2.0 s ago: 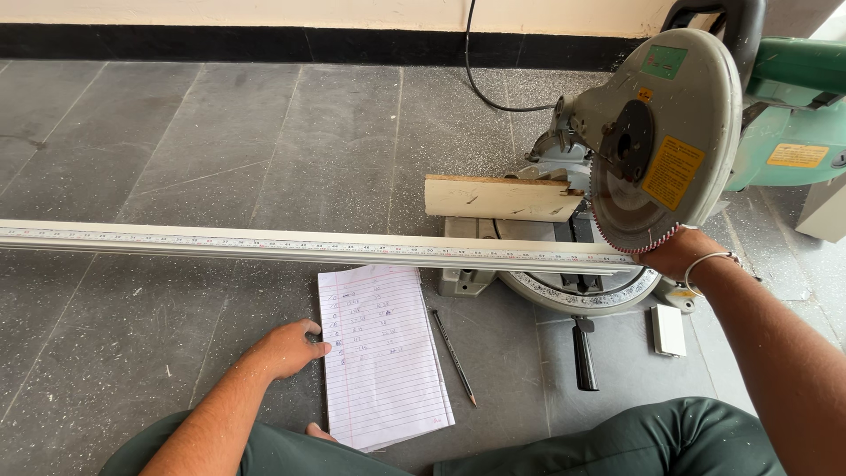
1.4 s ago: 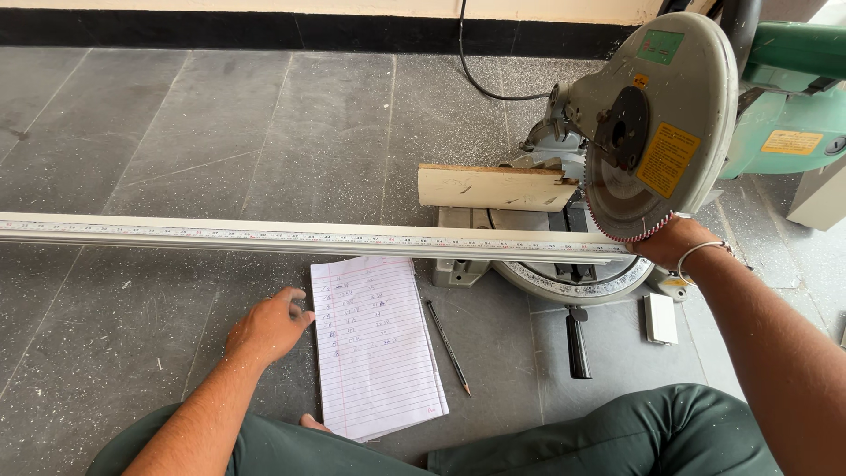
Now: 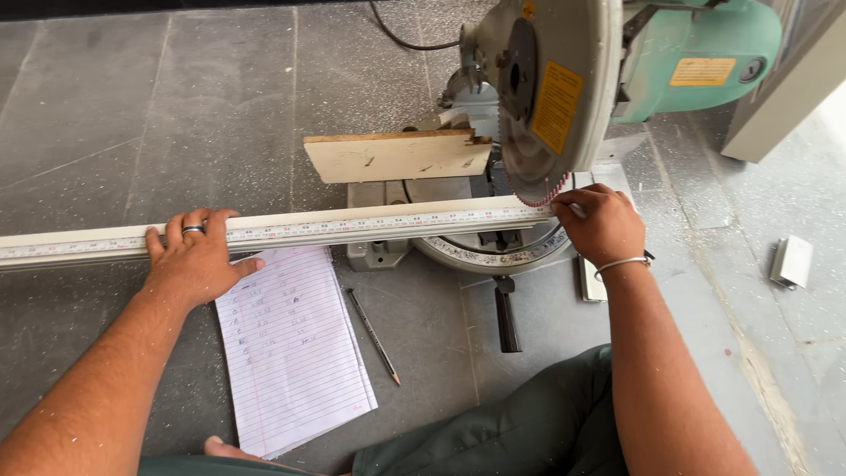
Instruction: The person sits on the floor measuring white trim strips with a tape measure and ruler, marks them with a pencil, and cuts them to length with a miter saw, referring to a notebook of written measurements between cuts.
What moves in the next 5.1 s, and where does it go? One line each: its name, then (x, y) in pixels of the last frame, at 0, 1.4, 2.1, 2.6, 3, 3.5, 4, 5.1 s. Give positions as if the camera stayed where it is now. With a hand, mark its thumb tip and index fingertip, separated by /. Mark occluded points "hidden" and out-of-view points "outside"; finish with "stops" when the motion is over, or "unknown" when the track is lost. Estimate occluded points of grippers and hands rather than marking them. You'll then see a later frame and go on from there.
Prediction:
white tape measure: (284, 231) (257, 230) stops
left hand: (273, 262)/(237, 205) (266, 264)/(234, 206) (251, 266)/(236, 208) (255, 281)/(236, 208) (251, 286)/(236, 208) (250, 285)/(236, 207) (251, 282)/(236, 208) (262, 221)/(242, 210)
right hand: (551, 200)/(553, 196) (555, 208)/(570, 193) stops

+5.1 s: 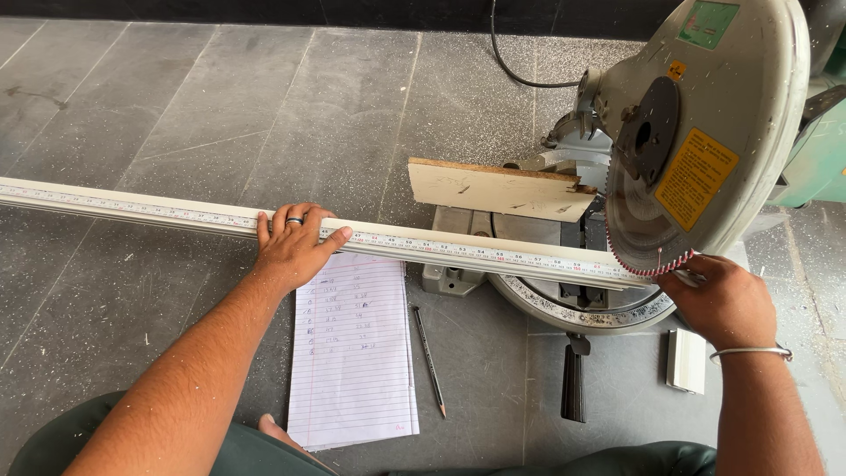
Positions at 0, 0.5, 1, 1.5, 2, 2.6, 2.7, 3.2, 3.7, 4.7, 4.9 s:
left hand: (349, 230)/(333, 215) (351, 234)/(331, 216) (352, 233)/(332, 217) (353, 235)/(332, 217) (353, 237)/(340, 224) (354, 238)/(345, 214) (355, 238)/(354, 214) (350, 242)/(379, 238) (367, 255)/(386, 235) (417, 273)/(441, 243) (423, 274)/(450, 241)

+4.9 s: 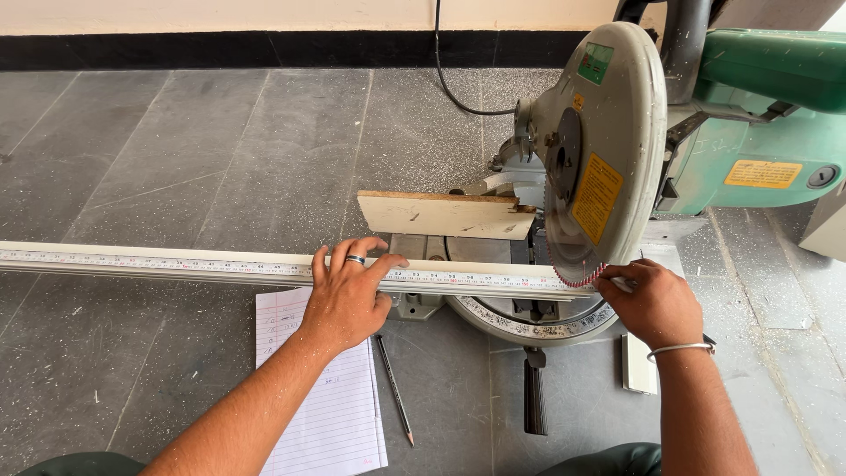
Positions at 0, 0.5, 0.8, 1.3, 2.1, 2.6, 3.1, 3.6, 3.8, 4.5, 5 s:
white tape measure: (304, 271) (313, 273) (316, 271) (325, 272) (342, 274) (355, 276) (362, 276) (339, 274) (305, 269) (284, 266) (281, 267)
left hand: (378, 300)/(403, 266) (401, 306)/(427, 270) (414, 308)/(442, 268) (439, 313)/(466, 269) (487, 312)/(518, 273) (513, 317)/(541, 272) (543, 322)/(585, 273) (478, 336)/(483, 269) (363, 275)/(341, 227) (306, 257)/(295, 242) (303, 255)/(296, 248)
right hand: (598, 283)/(604, 276) (597, 283)/(602, 278) (597, 283)/(601, 278) (598, 284)/(601, 280) (599, 284)/(600, 283) (600, 285)/(600, 282) (599, 284)/(600, 281) (600, 283)/(600, 280) (598, 280)/(601, 276) (602, 285)/(621, 271) (603, 286)/(625, 277)

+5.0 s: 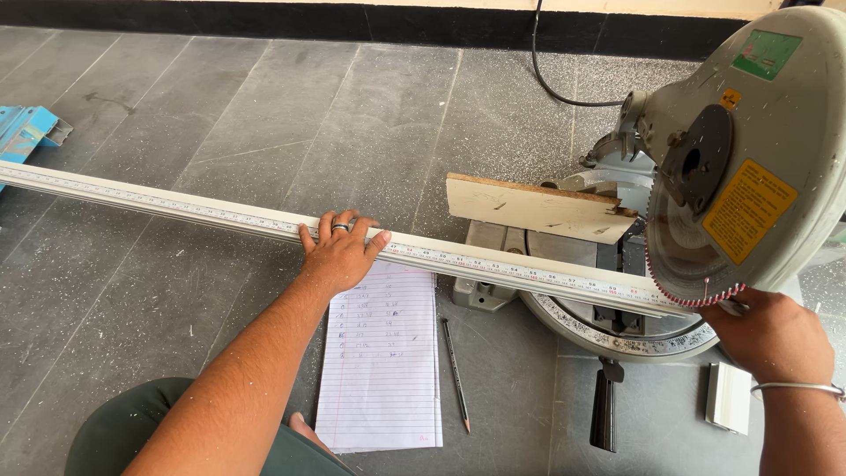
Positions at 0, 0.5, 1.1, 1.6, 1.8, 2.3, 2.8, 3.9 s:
right hand: (699, 310)/(727, 303) (697, 310)/(724, 299) (698, 309)/(723, 301) (699, 310)/(721, 297) (698, 308)/(721, 297) (696, 310)/(719, 298) (690, 310)/(715, 304) (682, 308)/(715, 298)

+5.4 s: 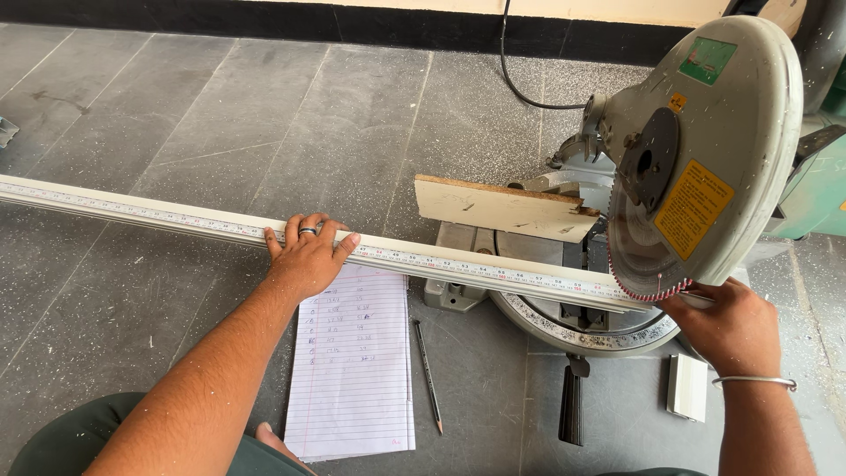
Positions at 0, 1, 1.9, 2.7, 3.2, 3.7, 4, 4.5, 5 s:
white tape measure: (338, 246) (338, 246) (339, 247) (339, 246) (337, 247) (336, 246) (337, 245) (321, 244) (342, 253)
right hand: (660, 303)/(687, 292) (654, 302)/(673, 288) (655, 303)/(671, 296) (649, 303)/(668, 292) (646, 304)/(666, 293) (650, 305)/(667, 293) (650, 305)/(667, 291) (642, 299)/(669, 292) (618, 285)/(657, 277)

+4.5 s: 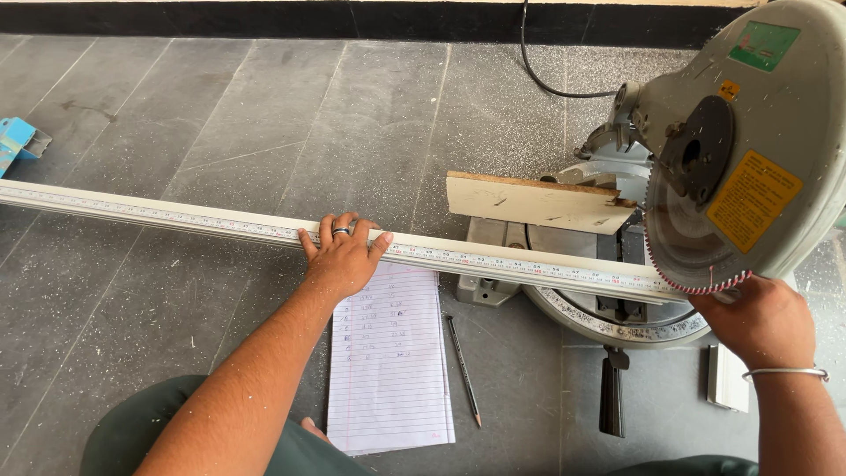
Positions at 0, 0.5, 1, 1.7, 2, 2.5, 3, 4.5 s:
white tape measure: (357, 243) (380, 252) (368, 252) (367, 250) (368, 250) (368, 252) (375, 253) (333, 245)
right hand: (683, 290)/(711, 283) (662, 278)/(702, 269) (652, 282)/(686, 266) (651, 282)/(687, 258) (652, 275)/(693, 263) (645, 279)/(694, 276) (639, 280)/(676, 247) (750, 258)/(687, 228)

